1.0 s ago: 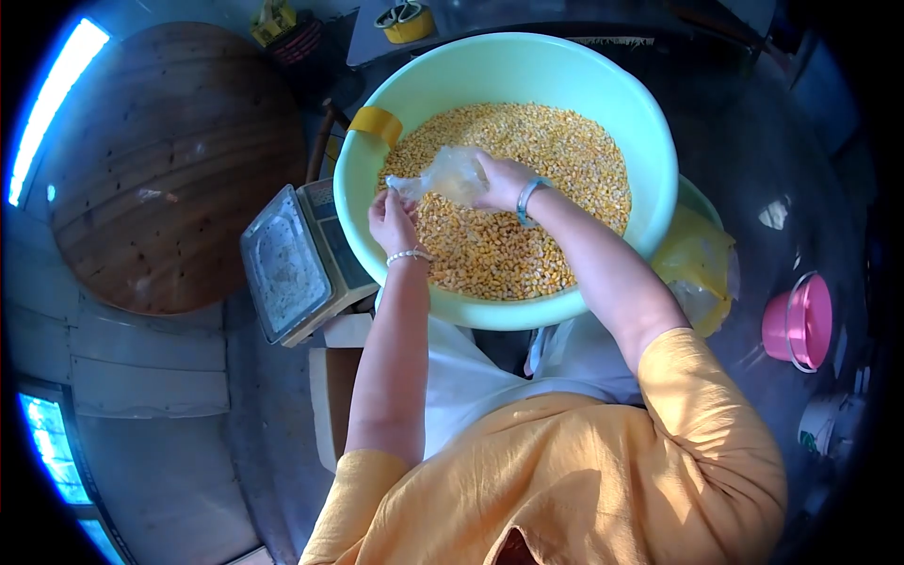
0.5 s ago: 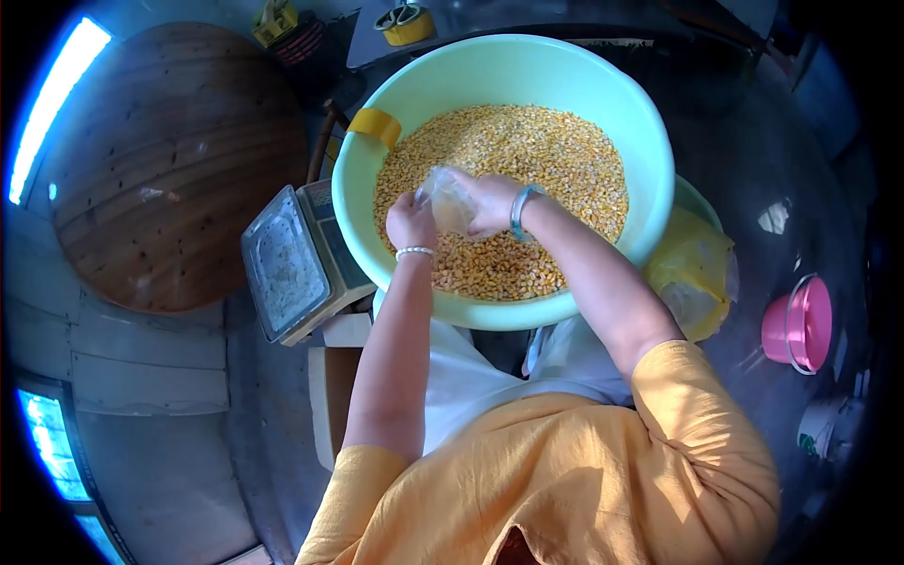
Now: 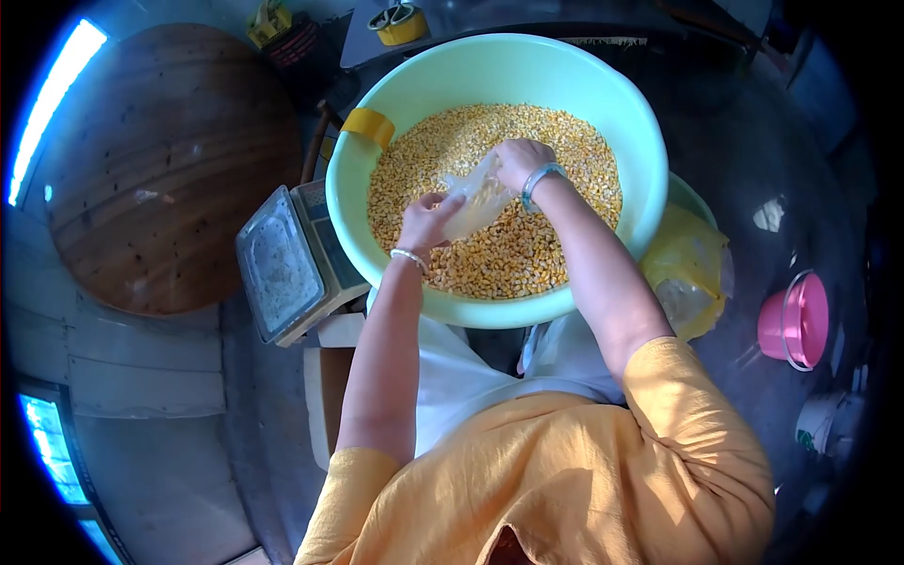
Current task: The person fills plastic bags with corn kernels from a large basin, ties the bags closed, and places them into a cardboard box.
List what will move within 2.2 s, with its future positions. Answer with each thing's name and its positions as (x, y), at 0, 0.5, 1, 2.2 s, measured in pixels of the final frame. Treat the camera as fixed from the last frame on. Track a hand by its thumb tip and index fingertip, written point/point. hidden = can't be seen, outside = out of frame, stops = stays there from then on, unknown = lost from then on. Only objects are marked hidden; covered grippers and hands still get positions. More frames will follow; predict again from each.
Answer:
clear plastic bag: (476, 199) (467, 197) (453, 212) (460, 223)
left hand: (452, 202)/(447, 204) (439, 199)/(444, 214) (420, 199)/(411, 200) (440, 234)/(447, 229)
right hand: (496, 170)/(497, 165) (446, 191)/(449, 193) (483, 215)/(475, 204) (456, 195)/(438, 187)

